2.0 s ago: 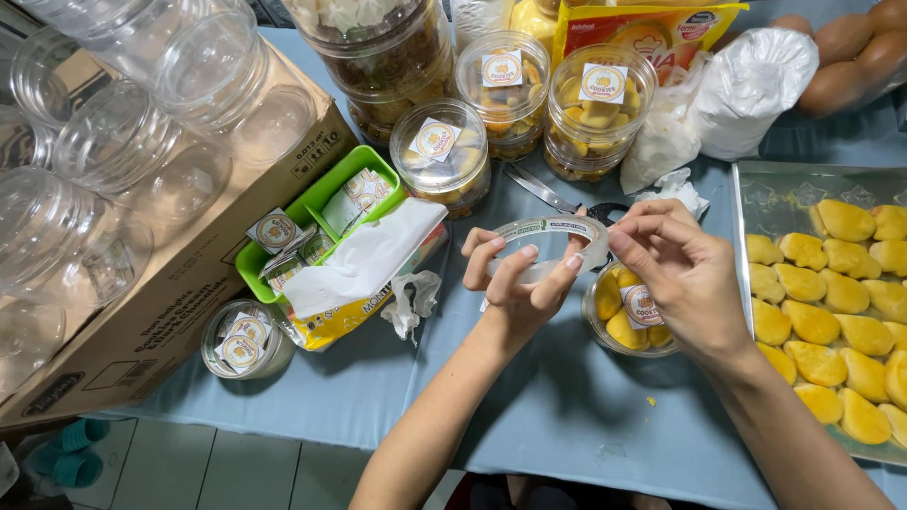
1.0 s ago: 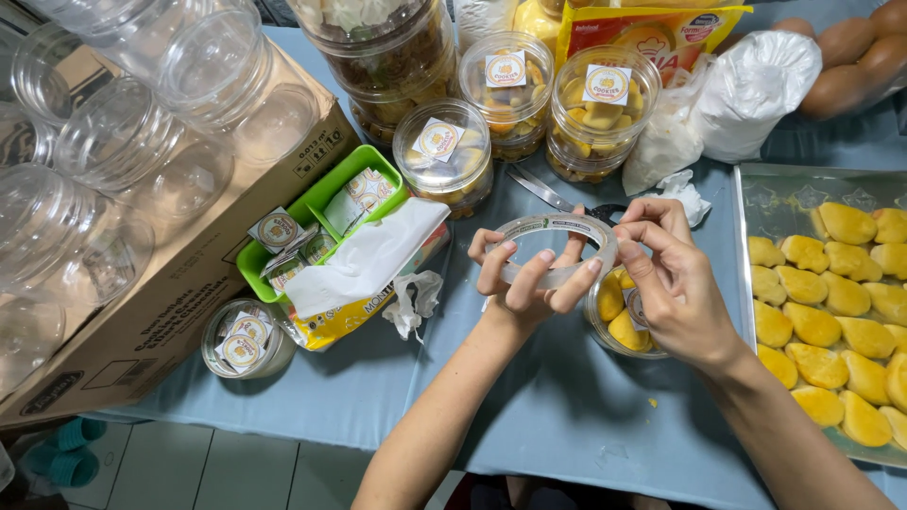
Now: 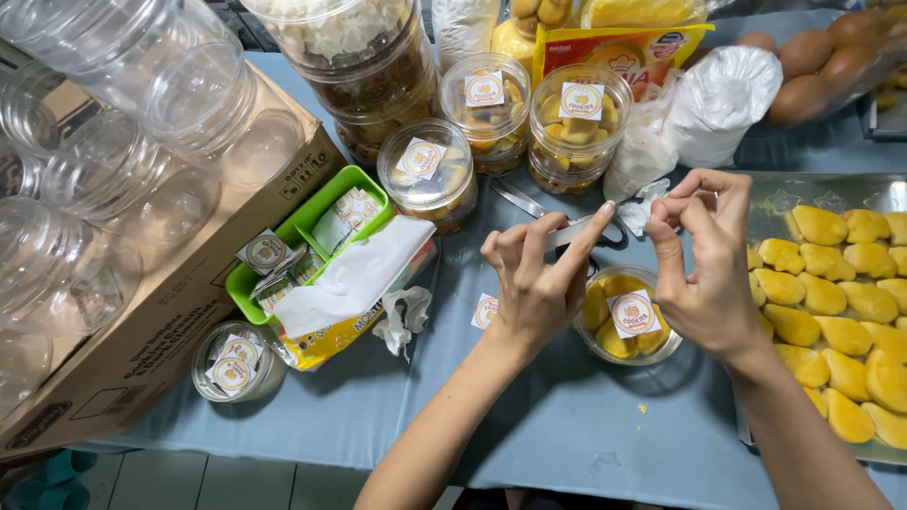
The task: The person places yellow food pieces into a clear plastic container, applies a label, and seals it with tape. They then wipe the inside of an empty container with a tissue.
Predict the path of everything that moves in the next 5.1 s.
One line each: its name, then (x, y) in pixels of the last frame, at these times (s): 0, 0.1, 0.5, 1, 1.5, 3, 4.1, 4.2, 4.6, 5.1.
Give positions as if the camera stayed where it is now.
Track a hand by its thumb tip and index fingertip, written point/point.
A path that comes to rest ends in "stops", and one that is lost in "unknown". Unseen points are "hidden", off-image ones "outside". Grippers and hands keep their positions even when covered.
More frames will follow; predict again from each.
roll of clear tape: (567, 235) (563, 237) (565, 235) (570, 228) (555, 224) (546, 240) (549, 258) (550, 258) (555, 265) (562, 278)
black-handled scissors: (556, 221) (556, 221) (556, 221) (556, 221) (556, 221) (573, 224) (682, 217) (678, 218) (685, 233) (655, 238)
left hand: (578, 246)/(605, 212) (595, 238)/(601, 209) (584, 230)/(562, 184) (595, 254)/(602, 231) (584, 242)/(589, 228) (533, 212)/(544, 199) (557, 246)/(556, 211) (559, 249)/(559, 213) (569, 259)/(567, 225) (581, 268)/(581, 235)
right hand: (660, 214)/(656, 231) (658, 213)/(655, 223) (656, 211)/(656, 223) (635, 236)/(633, 236) (620, 253)/(617, 253) (600, 246)/(608, 229) (731, 242)/(731, 196) (726, 247)/(729, 202) (734, 289)/(743, 222) (708, 264)/(711, 223)

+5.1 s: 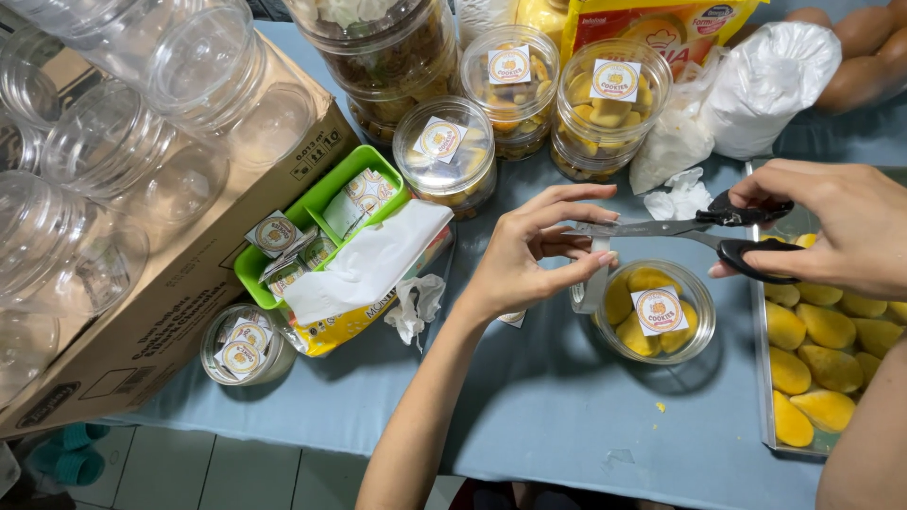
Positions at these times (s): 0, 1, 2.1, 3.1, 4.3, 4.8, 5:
roll of clear tape: (591, 269) (577, 258) (578, 259) (555, 219) stops
black-handled scissors: (689, 228) (600, 218) stops
strip of clear tape: hidden (594, 221) (599, 221) (611, 221) (618, 237) (636, 223) (629, 202)
left hand: (611, 260)/(614, 225) (600, 245)/(600, 210) (600, 245)/(603, 208) (584, 215)/(597, 196) (605, 245)/(599, 207) (608, 236)/(612, 225) (609, 243)/(587, 227)
right hand: (742, 257)/(748, 214) (645, 209)/(634, 201) (611, 213)/(613, 201) (634, 240)/(630, 239) (653, 245)/(639, 242) (662, 230)/(651, 221) (655, 196)/(657, 190)

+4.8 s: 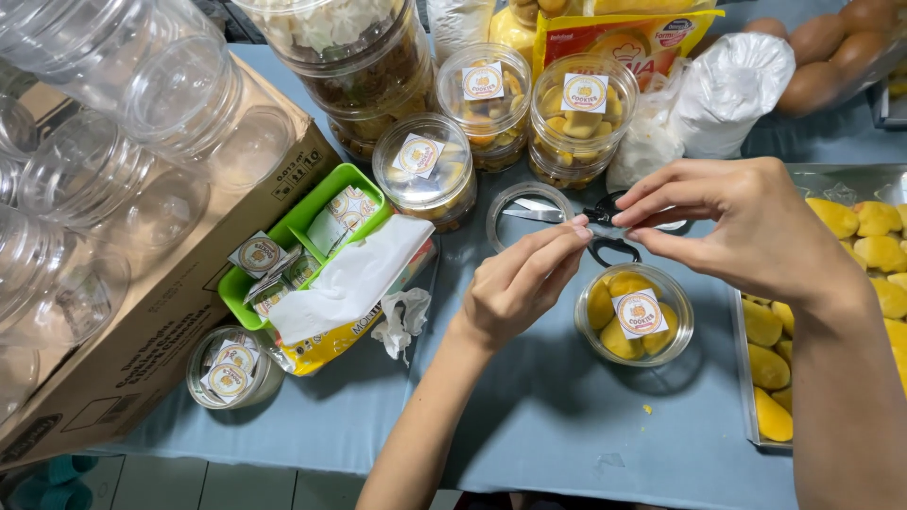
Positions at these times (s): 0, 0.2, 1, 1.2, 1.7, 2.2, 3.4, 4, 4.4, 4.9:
strip of clear tape: (607, 229) (597, 210) (580, 196) (584, 199) (659, 251) (656, 299) (642, 311) (640, 311) (637, 309) hidden
left hand: (581, 243)/(583, 233) (581, 250)/(557, 235) (551, 218)/(525, 192) (552, 220)/(538, 194) (616, 255)/(624, 244) (634, 307)/(634, 293) (624, 321)/(603, 283) (617, 318)/(584, 281) (617, 315)/(590, 284) (613, 314)/(611, 277)
right hand: (632, 235)/(622, 227) (623, 202)/(624, 197) (608, 186)/(669, 101) (610, 187)/(654, 118) (688, 251)/(724, 217) (681, 303)/(714, 235) (665, 310)/(687, 248) (668, 313)/(682, 257) (657, 302)/(653, 264) (651, 309)/(643, 270)

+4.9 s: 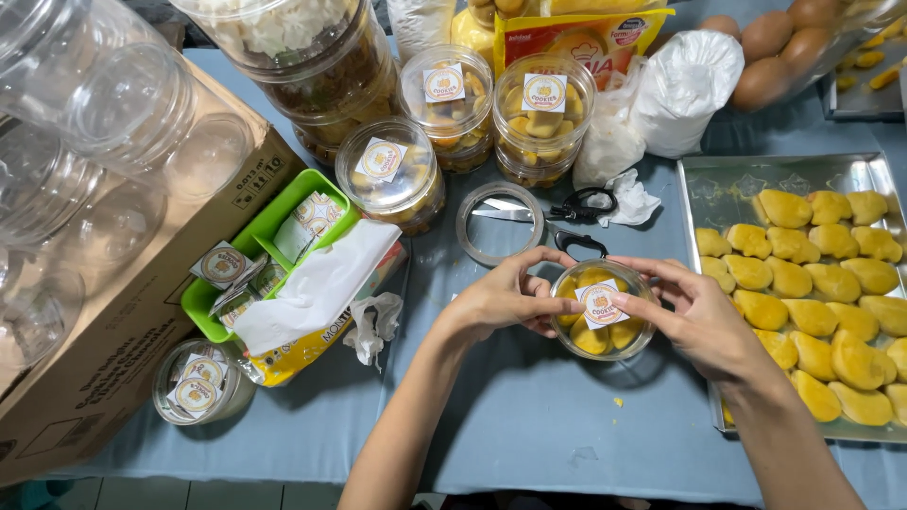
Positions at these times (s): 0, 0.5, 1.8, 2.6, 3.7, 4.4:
left hand: (578, 309)/(577, 273) (578, 307)/(574, 272) (568, 320)/(580, 268) (599, 316)/(580, 279) (569, 314)/(581, 271) (571, 315)/(582, 270)
right hand: (615, 303)/(608, 264) (617, 300)/(611, 264) (576, 308)/(604, 257) (623, 303)/(610, 265) (587, 314)/(609, 267) (582, 314)/(609, 266)

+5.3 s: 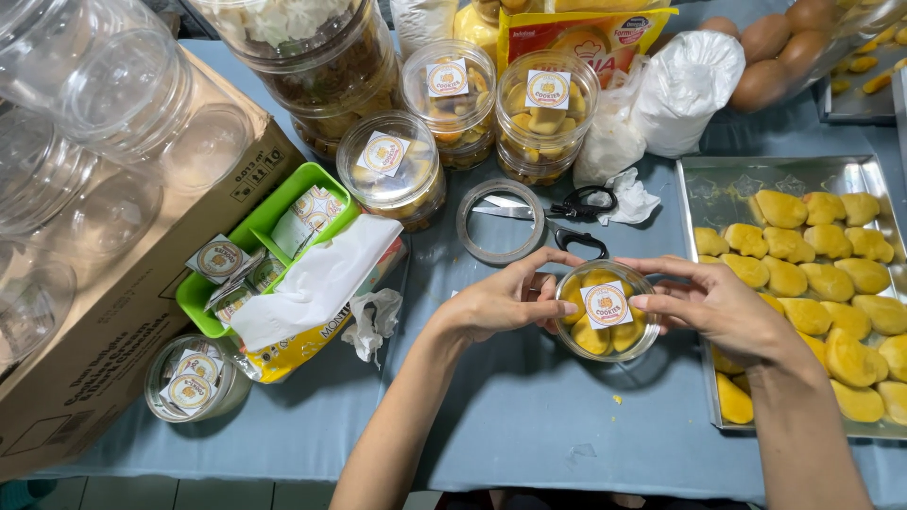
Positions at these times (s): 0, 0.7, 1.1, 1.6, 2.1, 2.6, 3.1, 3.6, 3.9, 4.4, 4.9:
left hand: (573, 312)/(586, 270) (581, 306)/(585, 275) (595, 304)/(580, 278) (575, 308)/(586, 275) (584, 317)/(588, 282) (582, 316)/(587, 281) (584, 311)/(587, 281) (574, 316)/(587, 279) (583, 312)/(589, 279) (583, 313)/(582, 282) (610, 358)/(611, 265)
right hand: (633, 304)/(613, 266) (625, 308)/(612, 271) (629, 314)/(612, 271) (627, 307)/(613, 273) (630, 315)/(611, 280) (627, 317)/(611, 280) (605, 311)/(615, 281) (631, 313)/(608, 278) (620, 311)/(608, 278) (621, 310)/(597, 274) (690, 244)/(657, 252)

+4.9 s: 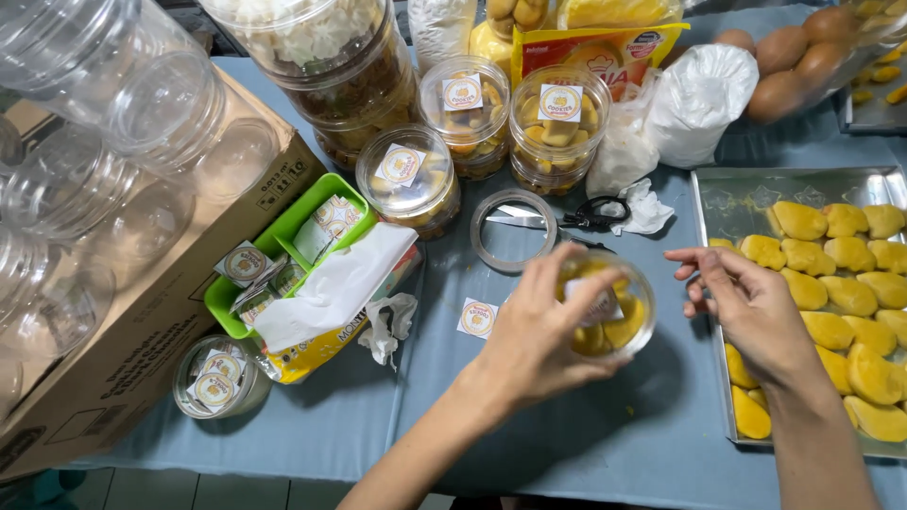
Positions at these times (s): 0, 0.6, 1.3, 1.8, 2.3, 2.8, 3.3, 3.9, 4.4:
labeled clear container of yellow pastries: (602, 307) (394, 145) stops
empty clear plastic jar: (96, 55) (96, 55) (96, 55) (96, 55) (88, 57) (586, 307) (585, 322) (526, 289) (532, 282)
clear plastic jar lid: hidden hidden (50, 24) (50, 24) (39, 32) (629, 306) (631, 321) (595, 329) (571, 328)
left hand: (619, 366)/(619, 273) (448, 181)/(395, 106) (726, 371)/(760, 407) (252, 83)/(83, 91) (131, 11)/outside (623, 368)/(658, 346) (559, 329)/(561, 270) (489, 308)/(486, 253) (490, 299)/(487, 242)
right hand: (700, 254)/(667, 261) (672, 266)/(656, 264) (732, 296)/(588, 275) (719, 299)/(588, 338) (685, 311)/(575, 358) (641, 385)/(656, 239) (618, 347)/(633, 263) (588, 331)/(590, 260) (639, 272)/(622, 311)

